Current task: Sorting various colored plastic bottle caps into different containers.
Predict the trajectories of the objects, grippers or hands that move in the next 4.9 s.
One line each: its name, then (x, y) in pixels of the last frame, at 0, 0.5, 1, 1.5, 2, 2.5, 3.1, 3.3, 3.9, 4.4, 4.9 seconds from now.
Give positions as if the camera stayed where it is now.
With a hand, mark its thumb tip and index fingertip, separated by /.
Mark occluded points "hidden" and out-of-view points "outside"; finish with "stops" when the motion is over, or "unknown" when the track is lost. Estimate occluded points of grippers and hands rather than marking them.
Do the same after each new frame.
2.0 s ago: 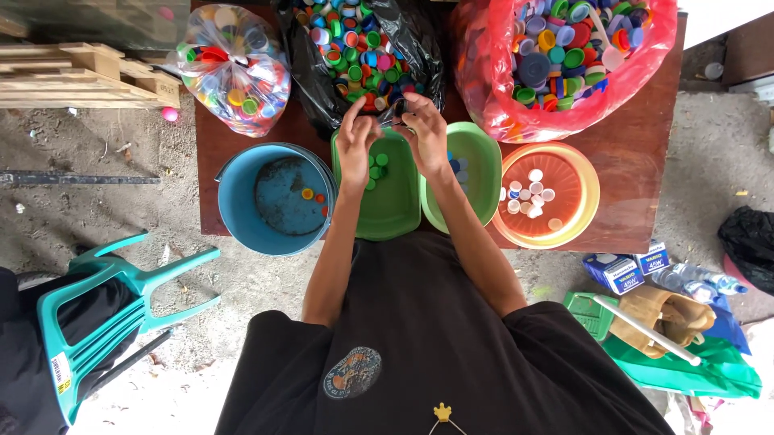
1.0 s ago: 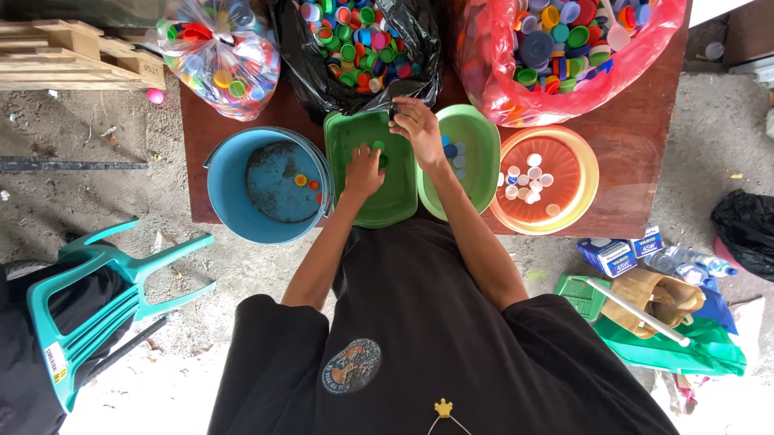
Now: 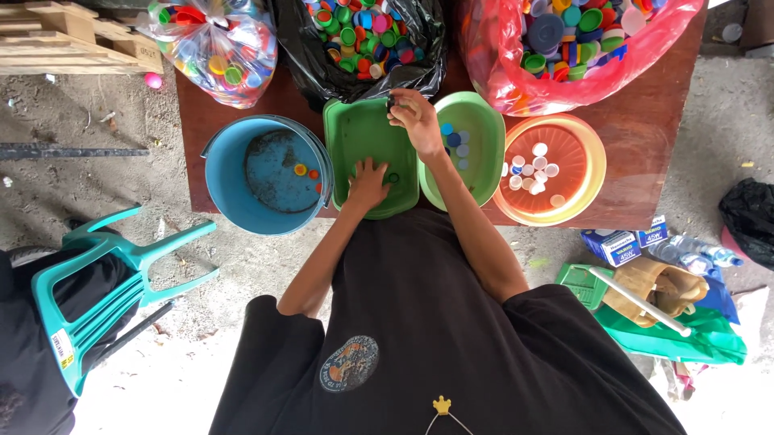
black bottle cap: (391, 103) (397, 101) (398, 102) (404, 106) (460, 114) (509, 143) (529, 149) (524, 153) (522, 157) (510, 159) (525, 163)
left hand: (388, 189)/(387, 165) (390, 195)/(391, 179) (369, 191)/(370, 157) (395, 145)/(388, 128) (458, 121)/(461, 107) (509, 144)/(514, 137) (528, 152)/(538, 143) (522, 156)/(532, 147) (516, 165)/(530, 153) (506, 165)/(519, 156) (512, 157)/(519, 154)
right hand: (394, 108)/(391, 93) (399, 108)/(397, 92) (400, 109)/(398, 94) (402, 116)/(402, 96) (460, 128)/(469, 108) (526, 161)/(534, 149) (510, 175)/(519, 163) (513, 173)/(519, 164) (541, 196)/(558, 187) (536, 181)/(564, 165) (531, 166)/(544, 156)

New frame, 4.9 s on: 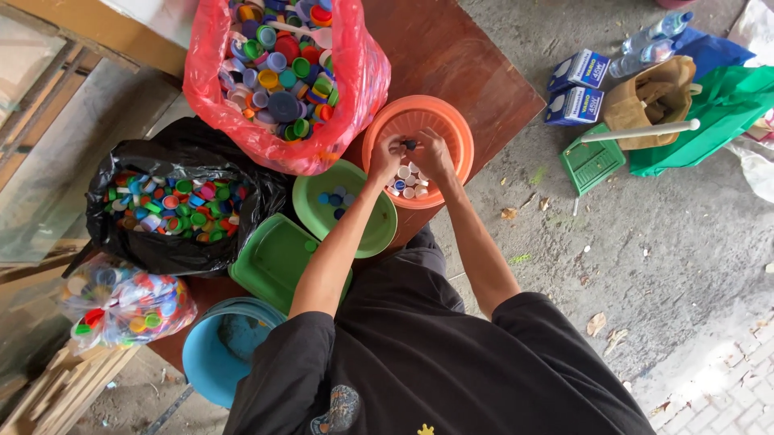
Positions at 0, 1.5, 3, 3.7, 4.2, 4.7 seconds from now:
black bottle cap: (410, 144) (416, 107) stops
left hand: (404, 145)/(408, 137) (291, 214)/(287, 207) (232, 234)/(221, 225) (233, 246)/(215, 242) (239, 240)/(239, 228) (232, 246)/(236, 233)
right hand: (405, 149)/(405, 136) (291, 208)/(282, 203) (227, 235)/(212, 231) (227, 249)/(206, 233) (235, 249)/(214, 236) (236, 253)/(217, 244)

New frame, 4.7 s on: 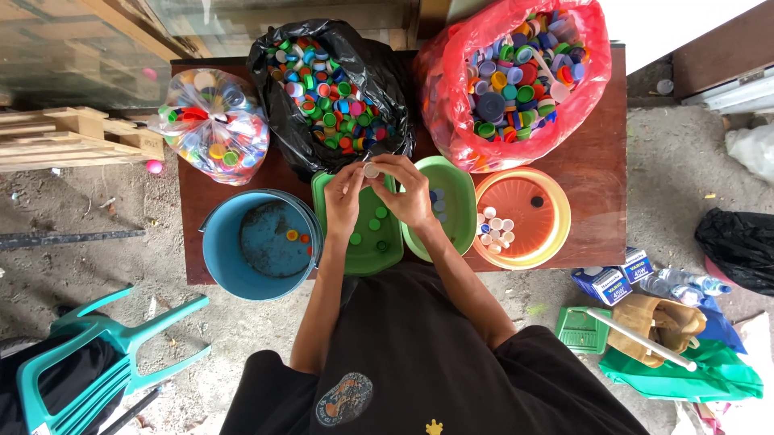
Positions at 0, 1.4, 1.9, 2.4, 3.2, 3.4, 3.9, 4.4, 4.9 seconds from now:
white bottle cap: (371, 170) (378, 177) (377, 182) (386, 185) (409, 185) (433, 183) (499, 218) (512, 233) hidden
left hand: (360, 171)/(368, 164) (381, 188)/(373, 173) (376, 194)/(372, 179) (385, 198)/(382, 185) (409, 195)/(406, 184) (434, 197)/(430, 183) (495, 217)/(500, 208) (508, 230)/(517, 226) (481, 198)/(488, 191)
right hand: (371, 181)/(374, 163) (386, 175)/(383, 168) (374, 190)/(374, 174) (386, 191)/(385, 179) (409, 193)/(411, 177) (433, 189)/(435, 178) (504, 219)/(512, 212) (505, 240)/(515, 228) (485, 199)/(493, 185)

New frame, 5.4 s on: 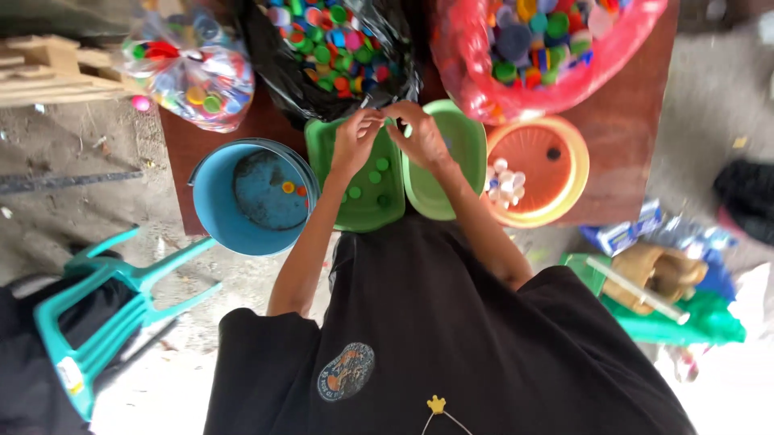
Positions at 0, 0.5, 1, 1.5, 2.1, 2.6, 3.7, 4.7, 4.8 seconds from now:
green bottle cap: hidden hidden hidden (296, 67) (293, 103) (304, 135) (309, 139) (329, 142) (328, 141)
left hand: (379, 122)/(381, 117) (316, 76)/(315, 69) (321, 64)/(307, 44) (304, 78)/(302, 58) (293, 107)/(299, 104) (305, 128)/(311, 118) (318, 147)/(302, 128) (330, 147)/(334, 133) (330, 149)/(334, 130)
right hand: (389, 127)/(384, 111) (331, 83)/(321, 68) (328, 80)/(309, 52) (312, 89)/(298, 56) (308, 107)/(299, 86) (316, 146)/(308, 117) (332, 143)/(321, 122) (342, 147)/(340, 127) (344, 147)/(340, 128)

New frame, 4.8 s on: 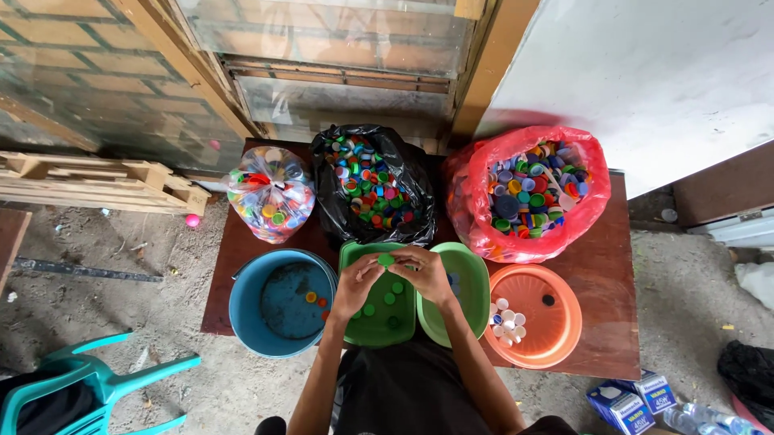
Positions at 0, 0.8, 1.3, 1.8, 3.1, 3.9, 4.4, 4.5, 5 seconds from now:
green bottle cap: (386, 260) (380, 259) (383, 269) (384, 301) (377, 315) stops
red-orange bottle cap: hidden hidden hidden hidden hidden (386, 227) (381, 241) (378, 244) (372, 251)
left hand: (381, 269)/(385, 256) (375, 269)/(373, 255) (379, 274)/(378, 264) (378, 310)/(376, 294) (363, 216)/(367, 204) (370, 237)/(370, 228) (383, 248)/(376, 233) (376, 247)/(371, 237) (372, 257)/(363, 241)
right hand: (392, 269)/(391, 255) (384, 270)/(383, 252) (382, 277)/(380, 259) (386, 308)/(381, 293) (379, 216)/(376, 208) (380, 229)/(383, 214) (388, 236)/(384, 234) (385, 238)/(382, 241) (379, 242)/(379, 253)

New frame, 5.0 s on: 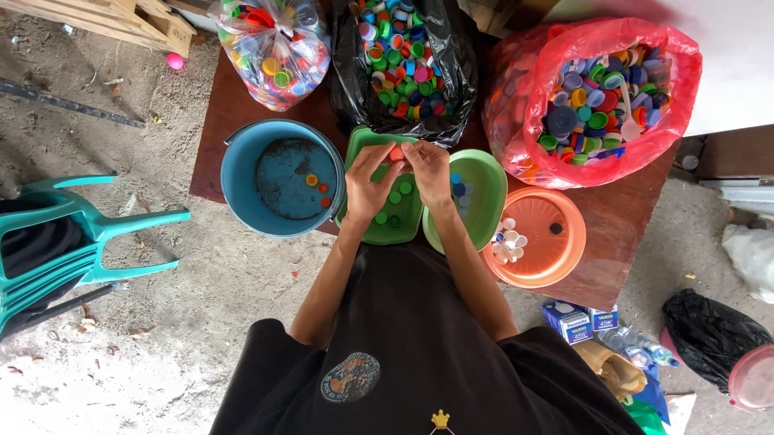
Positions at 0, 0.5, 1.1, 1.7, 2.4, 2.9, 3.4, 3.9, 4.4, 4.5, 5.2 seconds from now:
red-orange bottle cap: (397, 153) (399, 157) (395, 158) (347, 160) hidden hidden hidden (326, 188) stops
green bottle cap: hidden hidden hidden hidden hidden hidden hidden hidden (390, 102) (387, 104) (404, 121)
left hand: (400, 163)/(393, 141) (406, 167)/(398, 146) (402, 167)/(394, 149) (355, 168)/(349, 152) (306, 178)/(305, 171) (301, 172)/(300, 159) (318, 155)/(319, 157) (385, 110)/(384, 89) (385, 111)/(386, 91) (389, 114)/(387, 96) (391, 125)/(397, 112)
right hand: (407, 144)/(404, 156) (410, 145)/(406, 160) (405, 148)/(400, 152) (358, 158)/(354, 152) (302, 174)/(307, 176) (306, 176)/(301, 172) (353, 161)/(347, 153) (428, 123)/(427, 110) (396, 116)/(396, 94) (394, 117)/(393, 93) (398, 134)/(408, 109)

